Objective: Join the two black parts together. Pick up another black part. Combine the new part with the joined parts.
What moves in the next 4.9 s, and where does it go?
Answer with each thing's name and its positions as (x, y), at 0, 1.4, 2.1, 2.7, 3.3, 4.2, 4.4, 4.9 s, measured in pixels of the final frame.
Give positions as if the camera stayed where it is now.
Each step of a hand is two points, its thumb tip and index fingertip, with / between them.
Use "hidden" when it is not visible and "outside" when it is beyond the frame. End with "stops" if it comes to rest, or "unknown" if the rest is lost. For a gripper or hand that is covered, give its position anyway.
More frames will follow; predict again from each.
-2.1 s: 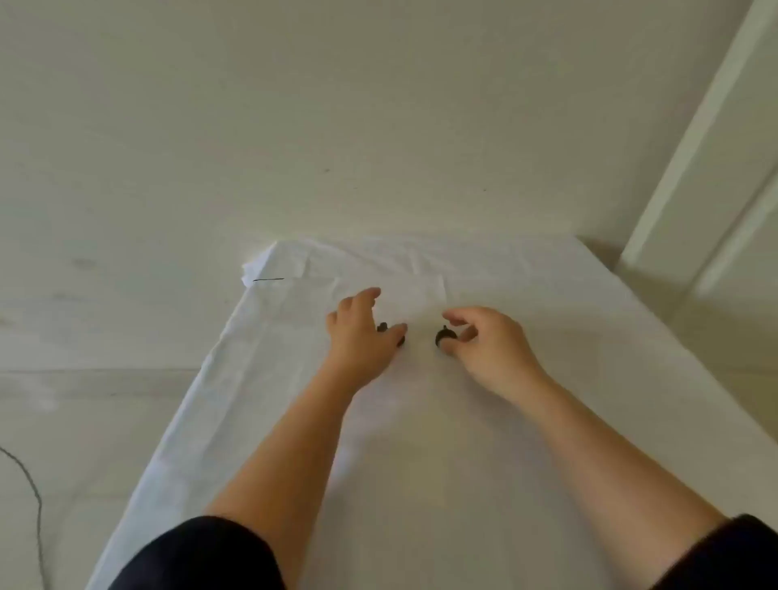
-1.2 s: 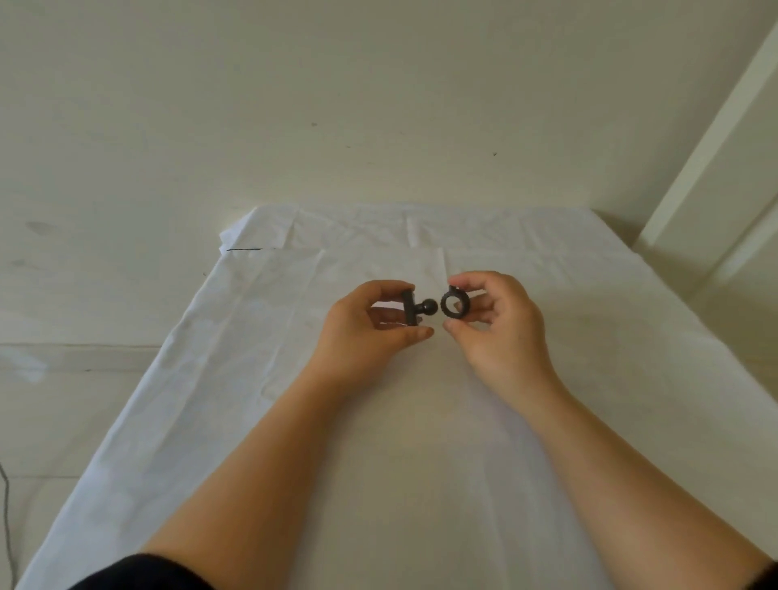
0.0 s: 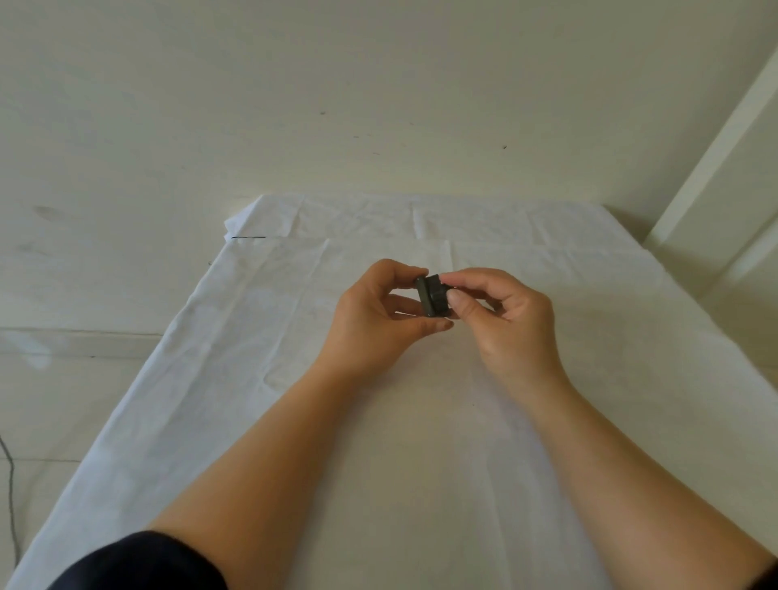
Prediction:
black ball-stud base plate: (424, 297) (421, 294) (419, 297) (420, 305) (417, 301) (411, 304) (412, 313) (412, 296)
black ring nut: (436, 294) (434, 300) (432, 302) (436, 308) (432, 305) (426, 308) (426, 310) (428, 300)
black threaded socket with knob: hidden (517, 303) (464, 294) (460, 303) (451, 302) (444, 298) (444, 302) (448, 296)
left hand: (448, 326)/(425, 278) (427, 302)/(437, 289) (427, 308)/(428, 293) (425, 317)/(423, 303) (422, 312)/(425, 303) (417, 301)/(435, 301) (416, 298)/(437, 309) (419, 294)/(435, 287)
right hand: (450, 293)/(445, 274) (504, 307)/(499, 287) (465, 300)/(458, 273) (461, 308)/(455, 283) (447, 305)/(444, 284) (446, 312)/(437, 278) (447, 316)/(435, 283) (448, 302)/(447, 273)

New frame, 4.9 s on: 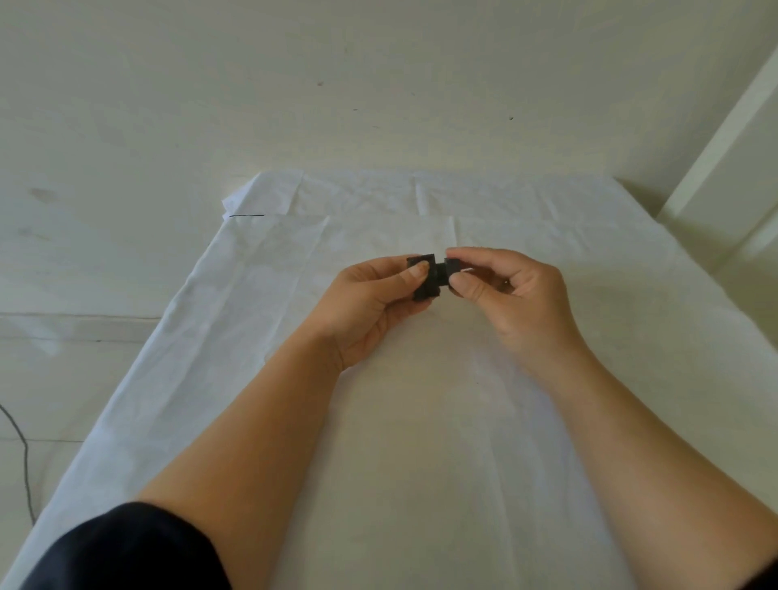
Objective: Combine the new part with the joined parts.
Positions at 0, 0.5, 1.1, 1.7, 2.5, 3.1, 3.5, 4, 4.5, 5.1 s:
black ball-stud base plate: (415, 273) (412, 285) (412, 267) (431, 269) (411, 259) (416, 262) (425, 266) (437, 273) (410, 260) (415, 262)
black ring nut: (430, 276) (425, 280) (427, 269) (444, 274) (425, 262) (430, 267) (440, 272) (452, 279) (427, 264) (430, 265)
black threaded socket with knob: (451, 271) (445, 280) (448, 269) (465, 281) (446, 264) (451, 270) (461, 278) (471, 288) (446, 264) (450, 269)
left hand: (421, 271)/(438, 264) (418, 262)/(430, 278) (421, 276)/(430, 259) (442, 294)/(449, 264) (422, 272)/(426, 250) (425, 276)/(431, 254) (436, 286)/(446, 257) (447, 298)/(453, 268) (424, 273)/(430, 252) (426, 284)/(431, 256)
right hand: (451, 279)/(451, 248) (446, 297)/(443, 260) (450, 284)/(450, 248) (473, 256)/(467, 280) (459, 260)/(455, 240) (454, 266)/(456, 256) (469, 257)/(464, 280) (481, 257)/(470, 294) (453, 273)/(461, 230) (455, 271)/(454, 251)

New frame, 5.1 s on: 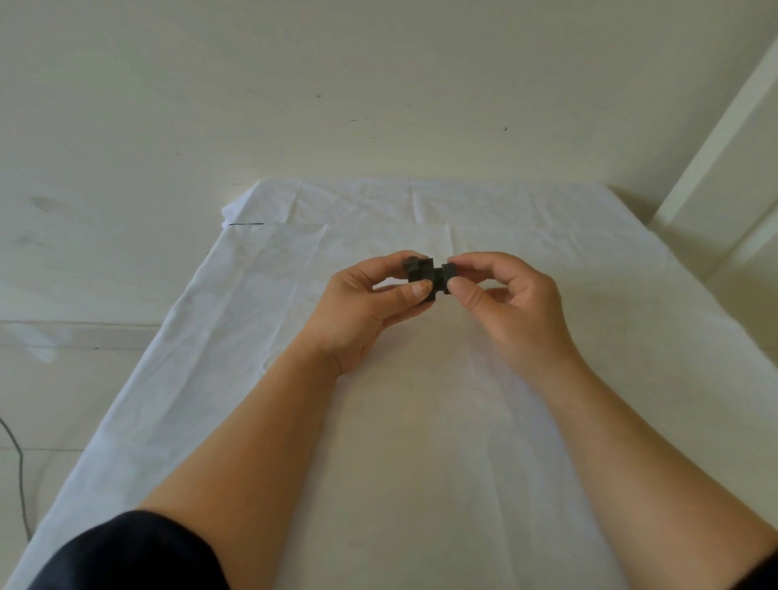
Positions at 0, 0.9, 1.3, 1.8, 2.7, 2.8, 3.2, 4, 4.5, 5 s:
black ring nut: (427, 274) (439, 280) (421, 270) (425, 271) (442, 279) (432, 271) (423, 274) (437, 280) (430, 274) (421, 280)
black threaded socket with knob: (446, 277) (459, 285) (441, 270) (444, 274) (461, 284) (452, 276) (441, 273) (455, 286) (448, 278) (438, 277)
left hand: (423, 292)/(428, 264) (436, 298)/(442, 272) (415, 278)/(426, 260) (422, 286)/(427, 263) (439, 295)/(442, 266) (430, 285)/(432, 260) (415, 277)/(430, 265) (434, 299)/(440, 269) (427, 283)/(434, 266) (416, 277)/(425, 275)
right hand: (451, 279)/(450, 260) (469, 258)/(457, 271) (447, 284)/(450, 240) (447, 280)/(450, 262) (474, 255)/(461, 301) (477, 252)/(461, 277) (442, 289)/(447, 243) (466, 272)/(451, 288) (461, 270)/(461, 243) (444, 286)/(444, 251)

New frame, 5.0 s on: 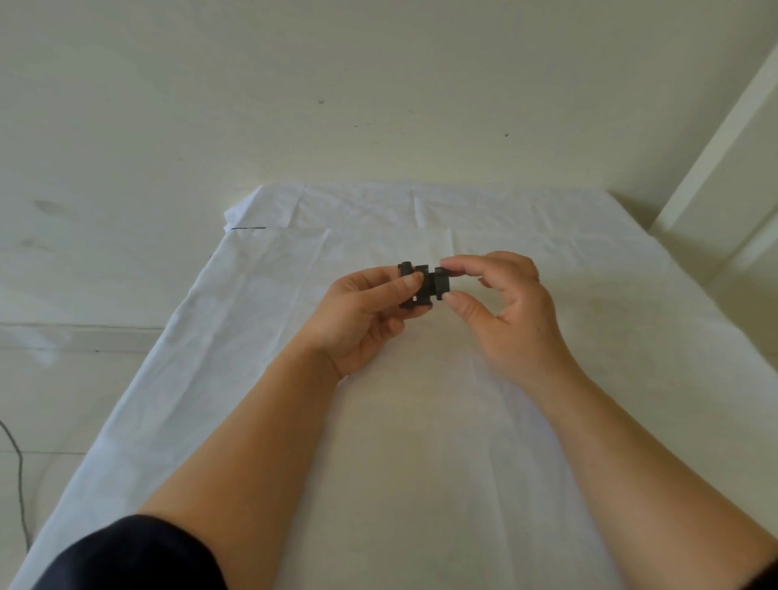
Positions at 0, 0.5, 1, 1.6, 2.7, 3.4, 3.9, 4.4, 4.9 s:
black ball-stud base plate: (406, 277) (416, 279) (426, 283) (404, 270) (433, 286) (404, 271) (417, 275) (429, 281) (414, 270)
black ring nut: (423, 285) (432, 283) (443, 288) (421, 278) (451, 292) (421, 277) (433, 279) (447, 287) (431, 275)
black threaded socket with knob: (440, 282) (450, 287) (461, 295) (438, 274) (468, 297) (438, 275) (451, 283) (463, 294) (449, 278)
left hand: (418, 282)/(427, 280) (433, 294)/(433, 266) (441, 304)/(445, 274) (416, 275)/(431, 270) (448, 308)/(453, 276) (416, 277)/(431, 270) (433, 289)/(434, 262) (445, 305)/(448, 275) (430, 285)/(431, 260)
right hand: (446, 291)/(446, 257) (457, 285)/(454, 273) (471, 274)/(459, 279) (441, 293)/(449, 249) (473, 271)/(463, 302) (445, 289)/(444, 247) (457, 284)/(453, 266) (472, 273)/(463, 301) (461, 275)/(457, 258)

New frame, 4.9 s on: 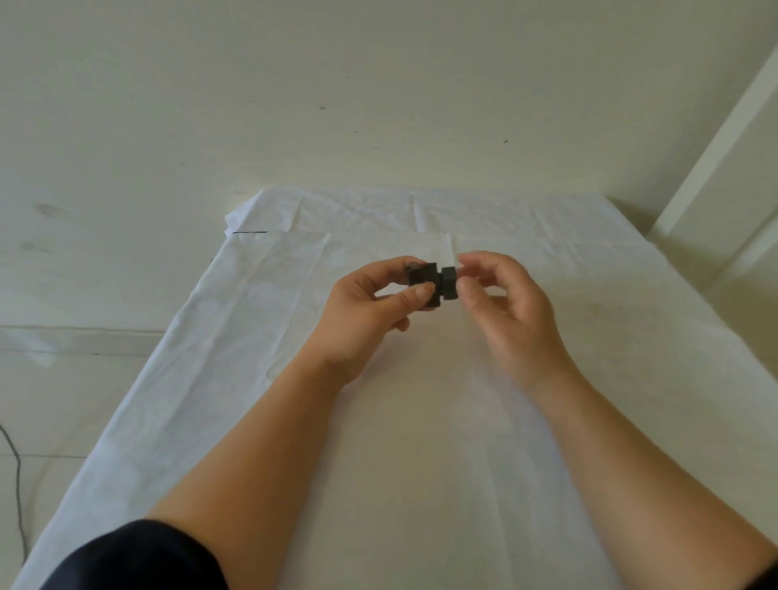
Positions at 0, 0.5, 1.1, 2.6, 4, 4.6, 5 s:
left hand: (430, 290)/(431, 265) (425, 284)/(432, 265) (438, 301)/(438, 271) (435, 293)/(435, 268) (432, 294)/(434, 267) (445, 306)/(448, 277) (422, 286)/(434, 268)
right hand: (461, 281)/(457, 263) (449, 290)/(452, 255) (461, 284)/(456, 296) (450, 292)/(453, 264) (444, 293)/(448, 262) (474, 273)/(461, 316) (448, 285)/(463, 263)

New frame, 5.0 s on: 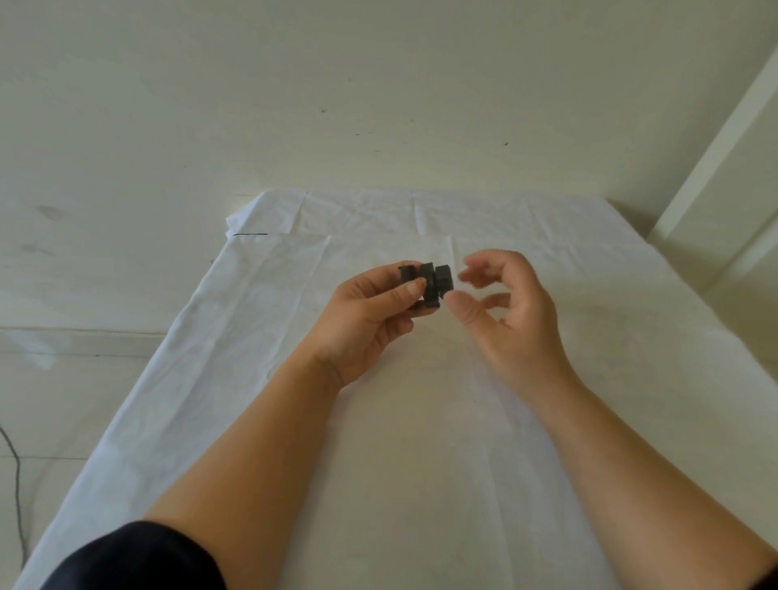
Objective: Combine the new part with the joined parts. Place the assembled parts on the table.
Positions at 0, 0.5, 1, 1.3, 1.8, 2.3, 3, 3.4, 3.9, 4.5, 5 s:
black ball-stud base plate: (408, 276) (411, 283) (416, 283) (423, 286) (422, 291) (423, 288) (421, 286) (423, 301) (422, 303) (423, 300) (432, 293)
black ring nut: (428, 281) (431, 288) (435, 288) (442, 292) (440, 297) (441, 293) (442, 284) (443, 292) (441, 293) (440, 289) (447, 292)
black threaded socket with knob: (444, 281) (447, 289) (451, 291) (457, 299) (455, 305) (456, 301) (457, 284) (459, 291) (457, 292) (455, 287) (457, 277)
left hand: (423, 288)/(434, 270) (431, 298)/(437, 277) (438, 302)/(440, 273) (443, 309)/(446, 281) (442, 314)/(448, 289) (442, 311)/(447, 283) (426, 284)/(439, 273) (422, 281)/(444, 290) (423, 279)/(444, 296) (422, 276)/(445, 291) (439, 299)/(450, 285)
right hand: (449, 288)/(463, 265) (445, 297)/(450, 265) (447, 295)/(454, 276) (453, 285)/(461, 298) (457, 276)/(468, 309) (455, 269)/(460, 300) (438, 299)/(440, 272) (441, 309)/(444, 280) (440, 312)/(440, 276) (441, 306)/(439, 267) (460, 299)/(455, 256)

